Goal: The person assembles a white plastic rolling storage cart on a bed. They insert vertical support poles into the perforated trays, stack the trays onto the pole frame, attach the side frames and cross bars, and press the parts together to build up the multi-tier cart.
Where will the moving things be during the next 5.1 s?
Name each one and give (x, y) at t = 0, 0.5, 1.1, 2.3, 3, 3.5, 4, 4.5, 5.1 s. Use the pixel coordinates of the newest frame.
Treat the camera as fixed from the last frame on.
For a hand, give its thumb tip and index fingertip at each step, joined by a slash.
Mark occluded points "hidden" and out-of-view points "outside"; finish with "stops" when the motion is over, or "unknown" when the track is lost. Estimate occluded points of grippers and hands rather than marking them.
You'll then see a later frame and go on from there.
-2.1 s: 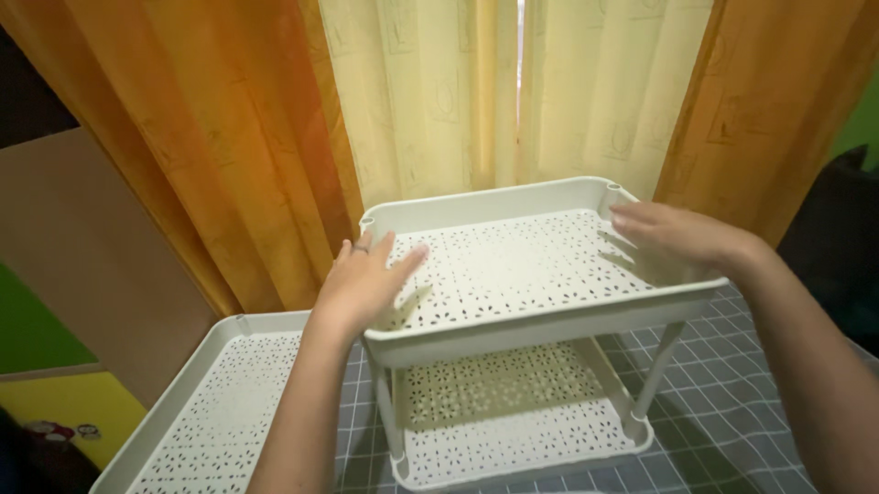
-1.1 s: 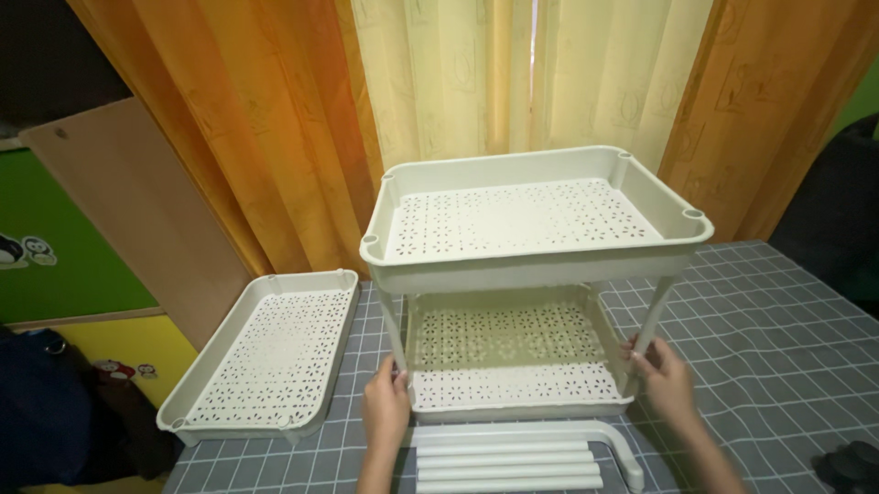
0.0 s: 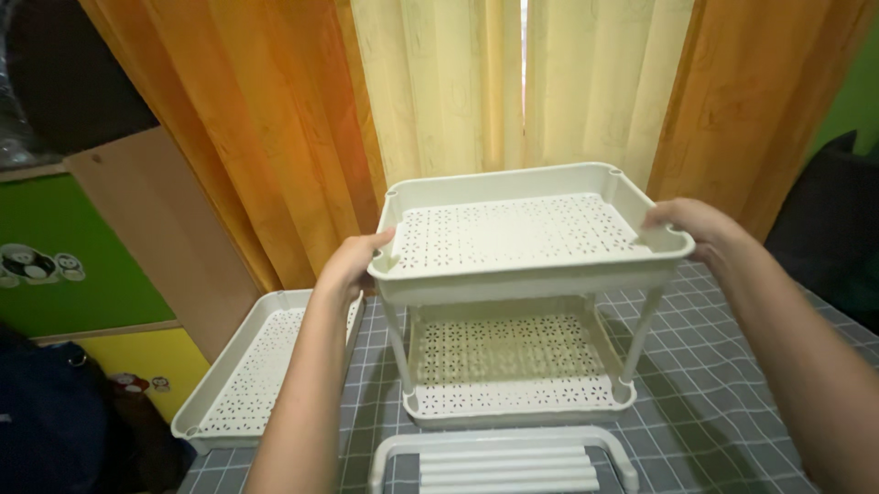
white two-tier cart frame: (522, 291) (525, 252) (517, 299) (520, 334) (520, 334) (520, 334) (520, 334) (524, 321) (527, 324)
white support pole: (510, 489) (510, 489) (510, 489) (510, 489) outside (499, 449) (410, 427) (390, 433) (366, 448)
left hand: (392, 228)/(402, 248) (397, 296)/(397, 264) (407, 359)/(405, 332) (465, 493)/(457, 469) outside (465, 493)/(461, 488) (408, 492)/(416, 489) (391, 493)/(396, 486) (362, 488)/(359, 488)
right hand: (645, 223)/(640, 220) (659, 283)/(660, 212) (630, 345)/(633, 313) (571, 488)/(562, 471) outside (568, 460)/(585, 422) (434, 327)/(429, 311) (398, 329)/(399, 303) (395, 329)/(395, 308)

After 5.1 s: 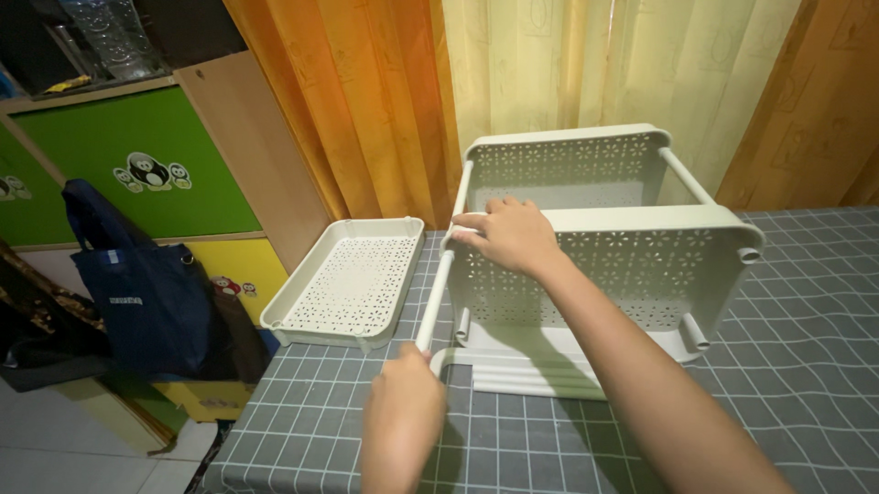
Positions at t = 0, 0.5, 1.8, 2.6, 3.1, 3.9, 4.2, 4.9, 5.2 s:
white two-tier cart frame: (588, 243) (589, 242) (586, 239) (579, 245) (579, 245) (579, 245) (568, 243) stops
white support pole: (547, 390) (547, 390) (547, 390) (547, 390) (560, 401) (707, 385) (759, 348) (786, 375) (803, 364)
left hand: (422, 362)/(419, 366) (434, 347)/(423, 347) (452, 284)/(456, 299) (464, 359)/(464, 361) (491, 402)/(490, 388) (626, 313)/(627, 283) (707, 224)/(694, 204) (737, 221)/(687, 219) (738, 220)/(686, 219)
right hand: (457, 237)/(457, 221) (457, 234)/(458, 223) (451, 235)/(456, 225) (523, 311)/(518, 292) (552, 412)/(549, 395) (689, 376)/(694, 335) (750, 344)/(765, 310) (762, 334)/(742, 315) (776, 307)/(741, 303)

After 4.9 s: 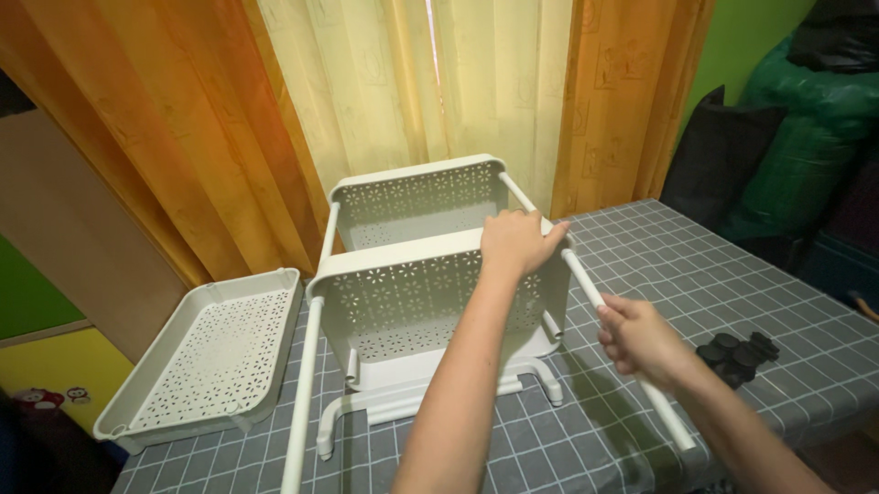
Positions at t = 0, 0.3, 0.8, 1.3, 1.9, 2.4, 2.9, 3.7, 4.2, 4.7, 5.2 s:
white support pole: (405, 412) (405, 412) (405, 412) (405, 412) (405, 412) (439, 418) (438, 402) (533, 396) (595, 397) (598, 397) (596, 386)
left hand: (567, 227)/(535, 230) (569, 225)/(534, 230) (571, 227)/(532, 234) (568, 230)/(545, 211) (443, 393)/(442, 383) (432, 416)/(432, 403) (412, 395)/(407, 378) (522, 383)/(514, 361) (538, 376)/(527, 350) (530, 321)/(532, 304) (556, 221)/(535, 219)
right hand: (604, 313)/(589, 302) (607, 290)/(584, 292) (600, 303)/(595, 296) (614, 280)/(595, 293) (502, 390)/(496, 382) (483, 415)/(476, 394) (482, 401)/(484, 389) (553, 435)/(550, 406) (622, 436)/(622, 409) stops

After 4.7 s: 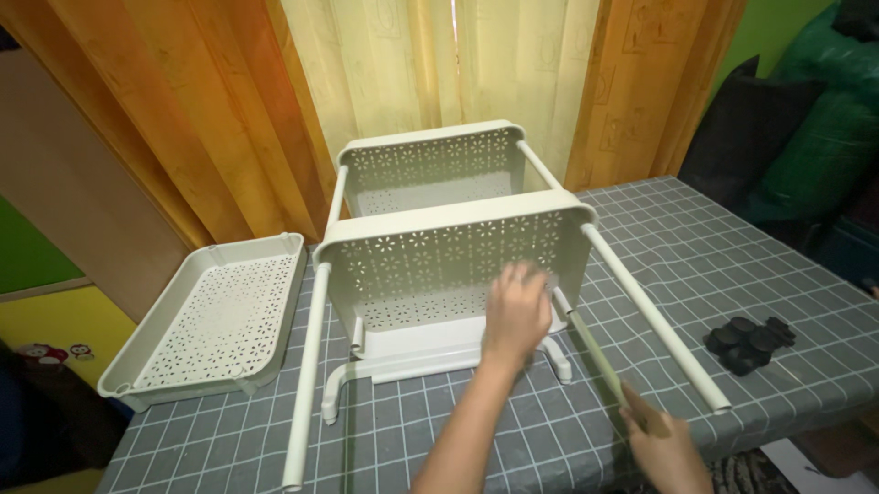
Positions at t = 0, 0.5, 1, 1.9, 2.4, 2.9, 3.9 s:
white support pole: (654, 316) (654, 316) (654, 316) (646, 317) (646, 317) (639, 330) (601, 299)
white support pole: (607, 375) (604, 364) (598, 368) (587, 362) (592, 371) (586, 366) (557, 380)
left hand: (540, 296)/(543, 279) (575, 194)/(552, 191) (594, 213)/(544, 209) (593, 222)/(538, 215) (560, 216)/(550, 199) (559, 217)/(551, 207) (422, 373)/(425, 361)
right hand: (625, 409)/(624, 386) (629, 410)/(628, 386) (616, 409)/(617, 383) (607, 408)/(610, 386) (607, 408)/(614, 387) (608, 408)/(610, 399) (494, 374)/(487, 359)

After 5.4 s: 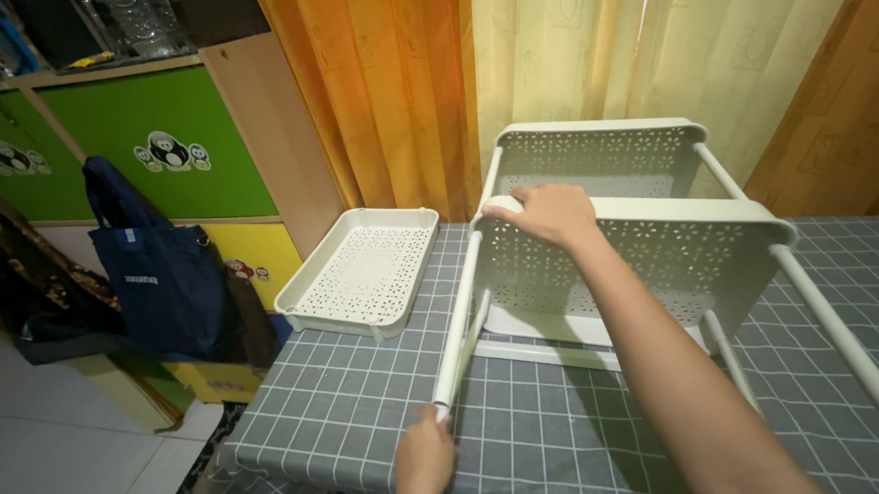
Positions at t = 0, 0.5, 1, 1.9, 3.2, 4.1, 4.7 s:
white support pole: (832, 324) (832, 324) (815, 295) (787, 278) (833, 371) stops
white support pole: (738, 376) (738, 376) (731, 347) (711, 335) (739, 416) stops
left hand: (445, 418)/(436, 419) (474, 374)/(483, 388) (473, 369)/(477, 386) (477, 357)/(476, 371) (446, 366)/(451, 369) (472, 322)/(467, 312) (488, 300)/(475, 273)
right hand: (487, 212)/(519, 207) (487, 214)/(500, 191) (461, 223)/(477, 203) (475, 234)/(471, 223) (658, 396)/(658, 376) (736, 385)/(726, 383) (727, 266)/(720, 257)

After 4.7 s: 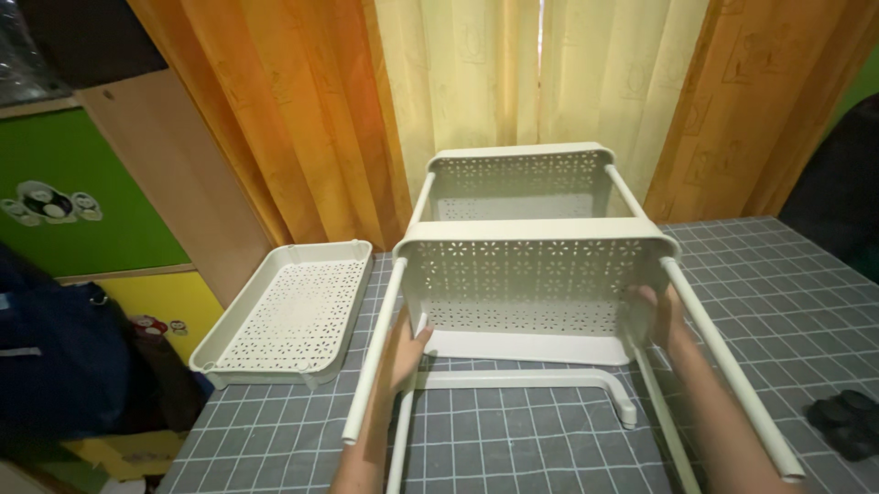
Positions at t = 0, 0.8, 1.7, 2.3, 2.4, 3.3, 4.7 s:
white two-tier cart frame: (529, 252) (644, 219) (662, 264) (658, 259) (655, 258) (644, 267) (639, 261)
white support pole: (375, 347) (410, 191) (447, 180) (449, 162) (447, 162) (434, 193) (439, 183)
white support pole: (727, 361) (637, 330) (504, 307) (495, 272) (493, 268) (461, 319) (461, 316)
white support pole: (662, 416) (589, 429) (480, 406) (471, 379) (467, 374) (461, 405) (468, 393)
white support pole: (404, 416) (426, 270) (452, 250) (453, 236) (452, 234) (444, 258) (446, 252)
white U-shaped handle: (511, 377) (511, 377) (511, 377) (503, 382) (504, 380) (508, 458) (465, 440)
left hand: (428, 327)/(413, 301) (390, 351)/(369, 327) (426, 415)/(419, 390) (503, 409)/(500, 381) (500, 385)/(500, 372) (518, 456)/(515, 442) (536, 334)/(523, 325)
right hand: (639, 272)/(633, 264) (687, 285)/(689, 283) (595, 329)/(636, 325) (581, 296)/(626, 306) (578, 293)/(623, 303) (549, 330)/(597, 329) (590, 255)/(600, 283)

